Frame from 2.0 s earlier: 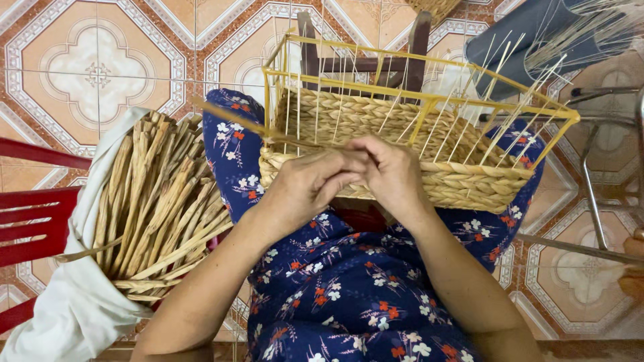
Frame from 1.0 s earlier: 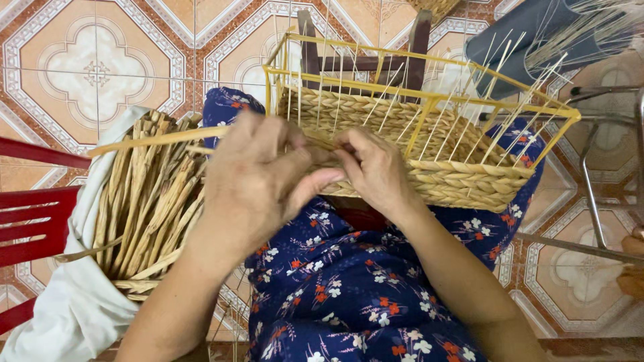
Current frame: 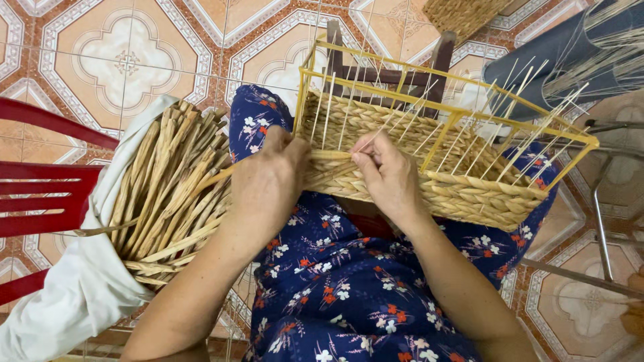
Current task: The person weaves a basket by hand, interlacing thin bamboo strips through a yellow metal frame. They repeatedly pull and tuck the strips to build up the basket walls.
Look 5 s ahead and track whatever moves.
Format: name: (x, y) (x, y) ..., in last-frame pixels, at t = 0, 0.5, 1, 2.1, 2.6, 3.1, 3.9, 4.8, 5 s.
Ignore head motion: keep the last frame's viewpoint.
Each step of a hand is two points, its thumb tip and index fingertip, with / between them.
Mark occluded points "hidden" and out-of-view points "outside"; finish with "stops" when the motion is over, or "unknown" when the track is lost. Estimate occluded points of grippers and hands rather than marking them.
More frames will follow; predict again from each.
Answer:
short dried water hyacinth strand: (327, 155) (234, 143) (346, 98) (252, 151) (246, 159) (240, 166) hidden (335, 98) (274, 125)
long dried water hyacinth strand: (219, 176) (212, 183) (229, 193) (332, 171) (170, 138) (236, 189) (199, 123) (156, 231) (156, 231)
left hand: (312, 163)/(306, 152) (321, 157)/(318, 148) (348, 144)/(337, 137) (322, 178)/(322, 149) (308, 166)/(300, 145) (324, 129)/(324, 133) (303, 182)/(301, 144) (320, 143)/(313, 142) (317, 163)/(312, 151)
right hand: (356, 153)/(359, 147) (339, 165)/(341, 149) (359, 150)/(357, 144) (346, 144)/(345, 140) (326, 158)/(325, 147) (349, 141)/(347, 134) (334, 147)/(339, 134) (334, 138)/(333, 130) (318, 144)/(311, 136)

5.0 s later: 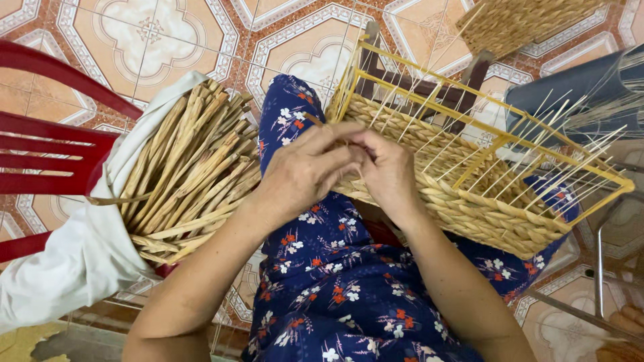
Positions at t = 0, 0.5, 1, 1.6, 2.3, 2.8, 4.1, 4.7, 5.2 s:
short dried water hyacinth strand: (316, 122) (328, 150) (300, 142) hidden hidden (293, 136) hidden hidden (291, 130)
long dried water hyacinth strand: (201, 220) (201, 220) (201, 220) (237, 168) (237, 159) (245, 164) (220, 167) (232, 163) (238, 182)
pale dried water hyacinth strand: hidden hidden (209, 96) (346, 148) hidden hidden (314, 51) (343, 161) hidden
left hand: (357, 166)/(353, 153) (310, 142)/(313, 134) (216, 85)/(205, 83) (342, 148)/(339, 138) (343, 152)/(336, 144) (330, 188)/(344, 140) (333, 148)/(341, 120) (333, 156)/(324, 146) (350, 161)/(352, 148)
right hand: (351, 146)/(345, 137) (353, 144)/(354, 137) (398, 157)/(392, 145) (359, 149)/(362, 145) (357, 176)/(361, 175) (354, 135)/(355, 134) (383, 145)/(376, 137) (366, 147)/(369, 140) (374, 171)/(376, 167)

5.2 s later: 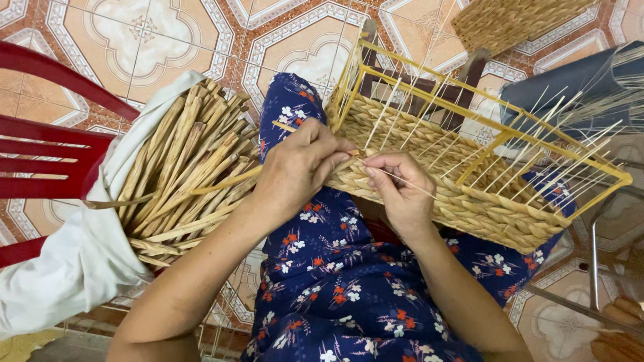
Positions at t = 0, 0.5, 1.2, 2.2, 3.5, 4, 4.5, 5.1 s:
long dried water hyacinth strand: (231, 181) (234, 161) (216, 180) (318, 158) (291, 177) (283, 171) (254, 147) (241, 136)
pale dried water hyacinth strand: hidden hidden hidden (360, 62) (229, 122) (244, 106) (225, 57) (275, 88)
left hand: (347, 158)/(349, 145) (345, 152)/(345, 141) (327, 164)/(334, 138) (329, 128)/(335, 118) (208, 124)/(207, 105) (334, 185)/(311, 154) (305, 148)/(311, 144) (317, 128)/(313, 114)
right hand: (371, 168)/(372, 164) (363, 175)/(367, 172) (379, 117)/(377, 123) (352, 130)/(360, 123) (358, 133)/(353, 118) (317, 129)/(324, 126) (296, 115)/(309, 115) (323, 145)/(312, 135)

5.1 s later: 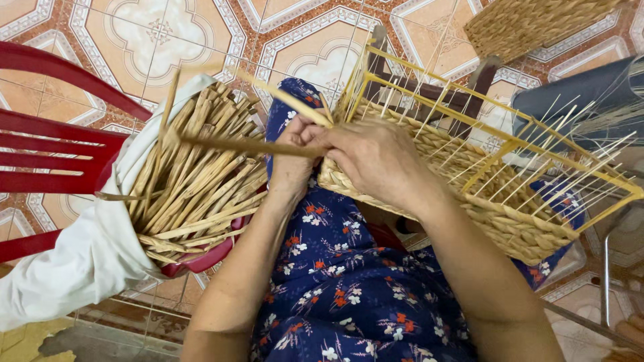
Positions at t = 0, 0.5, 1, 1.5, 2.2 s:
woven basket with yellow metal frame: (473, 163) (473, 168) (475, 166) (471, 166) (475, 176)
long dried water hyacinth strand: (252, 146) (305, 232) (302, 227) (295, 90) (397, 255)
pale dried water hyacinth strand: (287, 99) (355, 77) (346, 78) (359, 83) (360, 117)
left hand: (327, 137)/(324, 124) (329, 153)/(339, 140) (339, 152)/(345, 139) (335, 135)/(346, 144) (333, 178)/(343, 162)
right hand: (332, 155)/(322, 146) (367, 144)/(360, 123) (366, 137)/(362, 114) (353, 132)/(363, 105) (365, 180)/(359, 155)

